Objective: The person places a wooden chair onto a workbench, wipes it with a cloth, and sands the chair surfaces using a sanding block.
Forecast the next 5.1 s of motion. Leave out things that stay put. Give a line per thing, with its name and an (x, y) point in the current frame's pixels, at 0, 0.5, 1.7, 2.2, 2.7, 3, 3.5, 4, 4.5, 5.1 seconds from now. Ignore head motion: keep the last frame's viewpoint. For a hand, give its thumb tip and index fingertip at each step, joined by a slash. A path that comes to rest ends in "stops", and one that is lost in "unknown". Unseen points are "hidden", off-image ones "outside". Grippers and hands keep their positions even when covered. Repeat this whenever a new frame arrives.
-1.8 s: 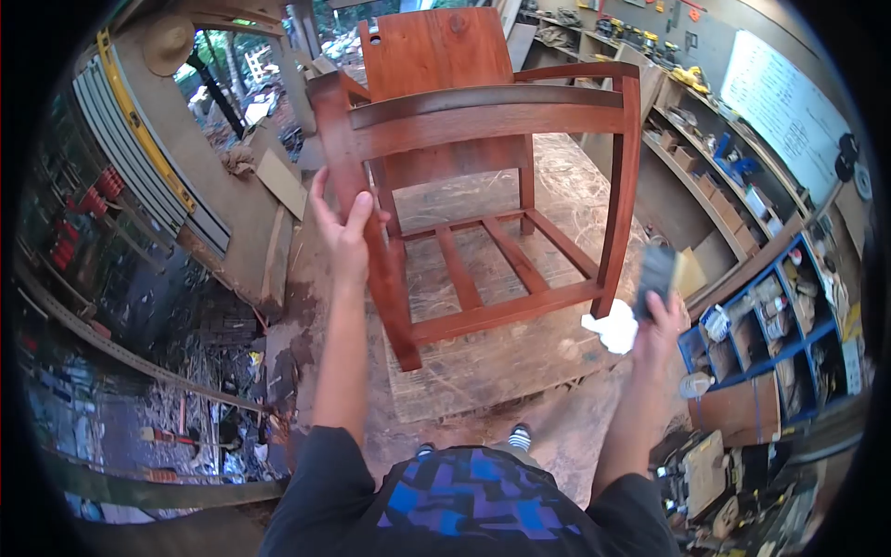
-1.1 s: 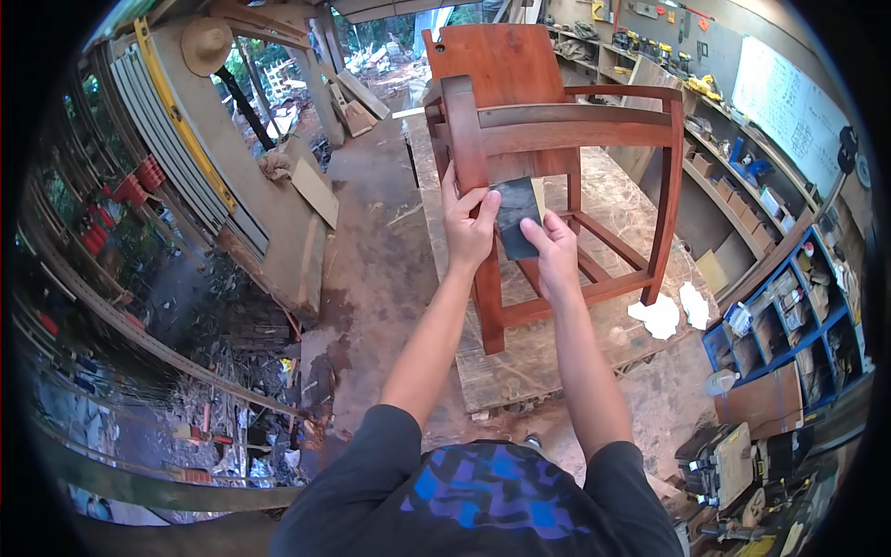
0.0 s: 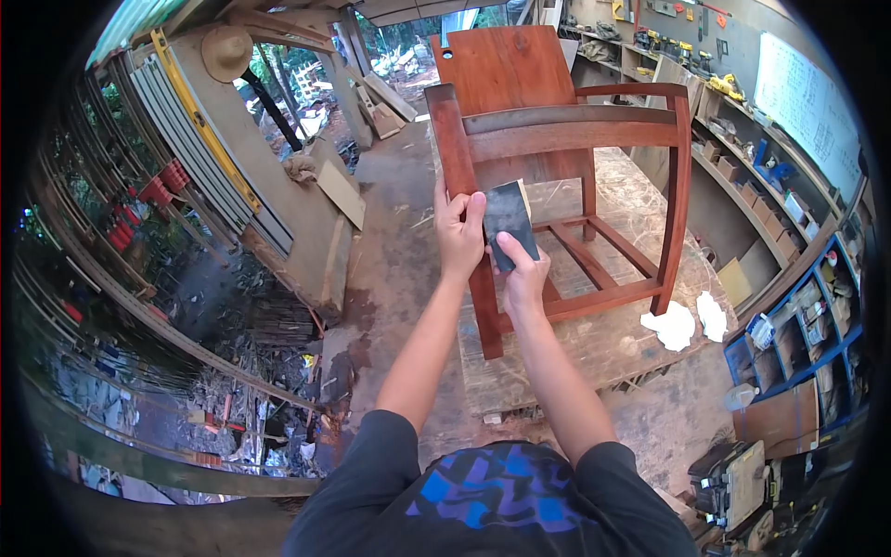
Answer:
reddish-brown wooden armchair: (543, 156) (543, 152) (547, 148) (559, 147) (557, 147) (553, 148) (550, 148) (550, 150) (546, 144) (542, 143)
dark sanding block: (508, 224) (508, 216) (505, 217) (658, 159) (662, 134) (660, 134) (664, 133) (665, 134) (447, 161) (579, 139)
left hand: (479, 196)/(480, 212) (478, 190)/(476, 206) (476, 188)/(478, 203) (492, 194)/(452, 161) (489, 199)/(480, 187) (487, 198)/(478, 187) (487, 202)/(477, 186) (489, 203)/(478, 185) (484, 187)/(468, 165) (488, 210)/(474, 189)
right hand: (502, 236)/(499, 236) (497, 229)/(489, 241) (516, 221)/(497, 196) (646, 173)/(664, 146) (659, 153)/(671, 123) (657, 145)/(669, 118) (654, 140)/(668, 119) (654, 138)/(667, 119) (473, 181)/(463, 145) (567, 151)/(579, 122)

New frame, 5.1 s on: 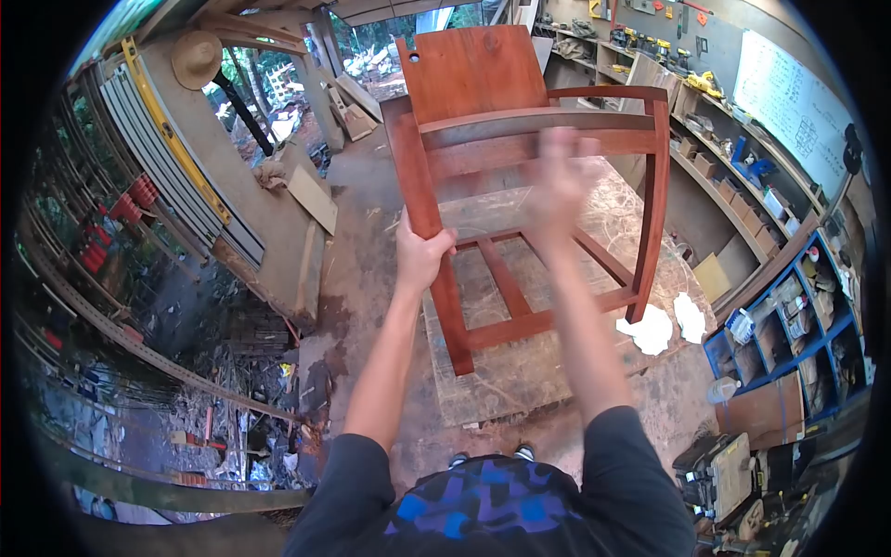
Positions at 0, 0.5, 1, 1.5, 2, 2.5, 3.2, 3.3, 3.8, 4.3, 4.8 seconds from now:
reddish-brown wooden armchair: (508, 156) (518, 160) (518, 156) (525, 159) (532, 159) (524, 155) (514, 158) (516, 157) (516, 154) (531, 154) (526, 159)
dark sanding block: (548, 150) (641, 154) (608, 155) (406, 217) (653, 141) (510, 155) (547, 144) (634, 148) (538, 150) (412, 193) (631, 141)
right hand: (535, 164)/(548, 133) (629, 159)/(643, 140) (593, 168)/(603, 135) (432, 231)/(422, 191) (644, 148)/(657, 129) (511, 179)/(514, 137) (548, 165)/(552, 126) (622, 158)/(633, 132) (546, 172)/(545, 135) (462, 201)/(450, 163) (619, 145)/(634, 124)

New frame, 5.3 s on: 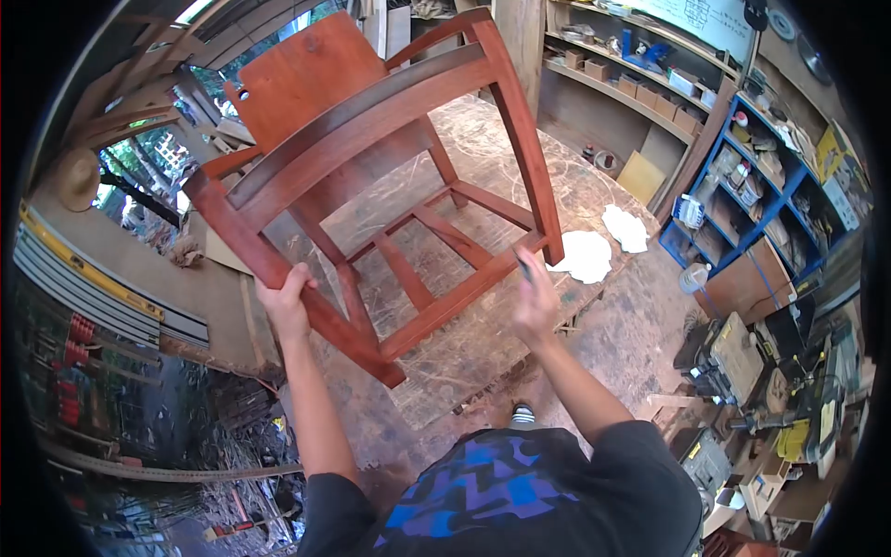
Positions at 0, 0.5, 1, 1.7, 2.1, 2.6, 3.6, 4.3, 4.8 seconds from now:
reddish-brown wooden armchair: (383, 153) (383, 136) (379, 132) (358, 160) (343, 165) (340, 155) (353, 167) (357, 165) (333, 170)
dark sanding block: (526, 269) (551, 293) stops
white cloth: (625, 228) (625, 228) (623, 220) (443, 55) (315, 133) (214, 248) (580, 257) stops
left hand: (299, 262)/(279, 252) (300, 272)/(280, 265) (298, 268)/(281, 264) (308, 282)/(290, 269) (308, 279)/(285, 258) (295, 264)/(267, 251) (308, 284)/(289, 270) (314, 288)/(294, 280) (288, 276)/(275, 261)
right hand: (524, 279)/(523, 252) (576, 260)/(582, 253) (626, 239)/(629, 233) (434, 81)/(444, 56) (334, 176)/(335, 161) (239, 284)/(237, 273) (392, 136)/(421, 79) (343, 253)/(328, 193) (250, 311)/(223, 260)

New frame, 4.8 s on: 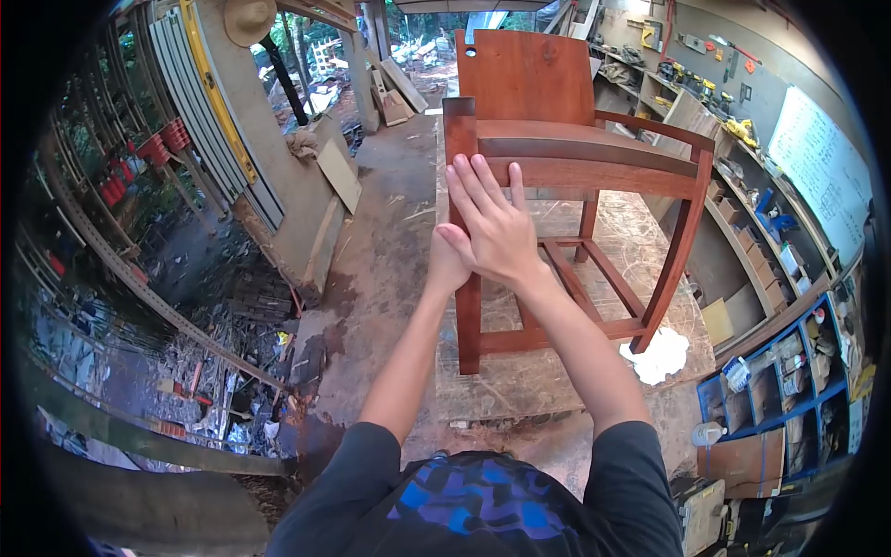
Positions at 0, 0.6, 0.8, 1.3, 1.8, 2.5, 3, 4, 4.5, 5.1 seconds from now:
reddish-brown wooden armchair: (557, 173) (559, 179) (566, 191) (573, 225) (580, 215) (584, 189) (574, 184) (568, 195) (575, 219) (557, 220)
left hand: (479, 224)/(473, 205) (478, 203)/(476, 201) (470, 227)/(477, 225) (470, 292)/(476, 283) (447, 291)/(478, 280) (588, 289)/(580, 277) (477, 212)/(469, 204) (513, 248)/(494, 233) (514, 320)/(497, 300) (521, 332)/(517, 320)
right hand: (442, 226)/(453, 171) (670, 204)/(693, 186) (694, 244)/(690, 234) (695, 290)/(675, 291) (699, 277)/(681, 276) (693, 209)/(672, 212) (693, 213)/(693, 209) (680, 245)/(665, 243) (687, 270)/(673, 264) (668, 300)/(650, 299)

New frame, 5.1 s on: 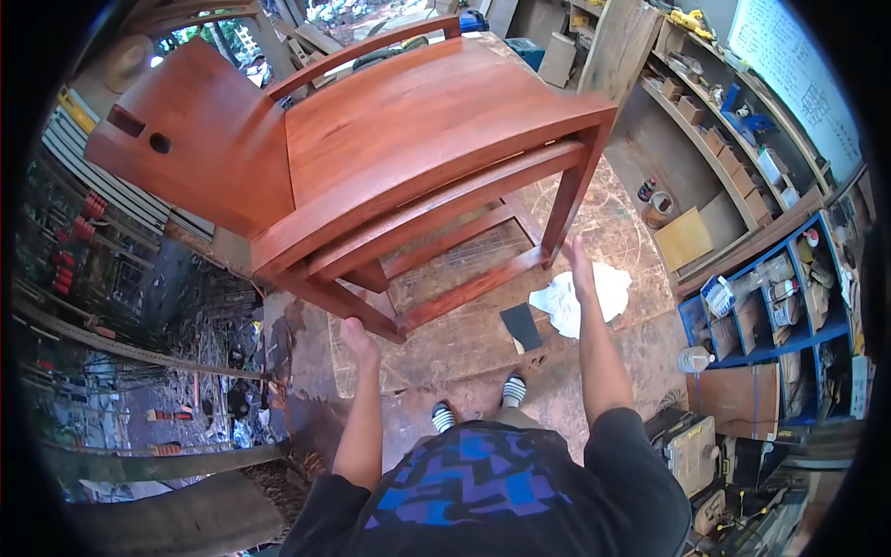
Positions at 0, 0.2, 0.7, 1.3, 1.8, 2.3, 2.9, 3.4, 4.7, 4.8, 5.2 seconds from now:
reddish-brown wooden armchair: (397, 174) (396, 175) (376, 108) (376, 122) (377, 131) (369, 124) (358, 67) (357, 67) (358, 70) stops
dark sanding block: (522, 329) (522, 329) (522, 329) (522, 329) (517, 321) (535, 311) (561, 15) outside outside outside (572, 267)
left hand: (346, 324)/(359, 303) (349, 322)/(366, 302) (276, 254)/(308, 249) (258, 191)/(288, 200) (257, 171)/(286, 187) (256, 166)/(286, 182) (256, 173)/(276, 182) (258, 174)/(281, 188) stops
right hand: (578, 236)/(561, 235) (586, 204)/(564, 200) (566, 139)/(549, 150) (558, 322)/(559, 321) (523, 343)/(520, 311) (532, 324)/(536, 309) (576, 19)/outside outside outside (528, 1)/outside (587, 264)/(567, 259)

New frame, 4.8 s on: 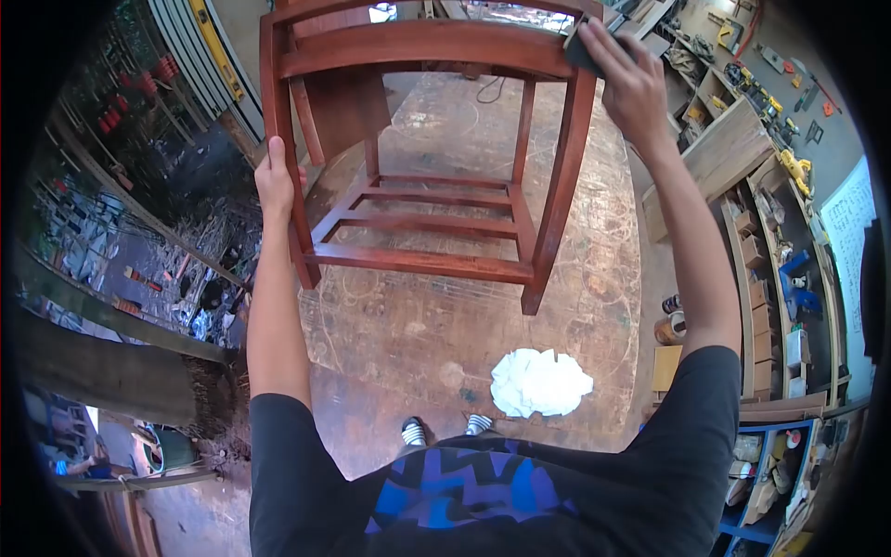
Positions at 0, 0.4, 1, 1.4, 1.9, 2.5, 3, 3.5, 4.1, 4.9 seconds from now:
reddish-brown wooden armchair: (420, 70) (421, 73) (418, 71) (422, 59) (417, 62) (416, 56) (380, 63) (363, 65) (358, 68) (367, 68)
dark sanding block: (583, 47) (533, 353) (580, 75) (551, 340) (589, 69) (610, 153) (576, 12) (180, 101) (487, 1) (572, 24)
left hand: (274, 138)/(296, 156) (275, 137)/(296, 156) (272, 143)/(296, 161) (272, 128)/(295, 145) (271, 143)/(294, 157) (272, 132)/(297, 148) (298, 172)/(292, 154) (297, 177)/(295, 160) (290, 175)/(286, 164) (300, 179)/(296, 165)
right hand: (616, 66)/(582, 27) (547, 360)/(528, 346) (601, 98)/(578, 65) (563, 346)/(555, 329) (618, 86)/(590, 49) (617, 170)/(624, 125) (557, 22)/outside (198, 107)/(181, 80) (475, 6)/outside (552, 25)/(587, 5)

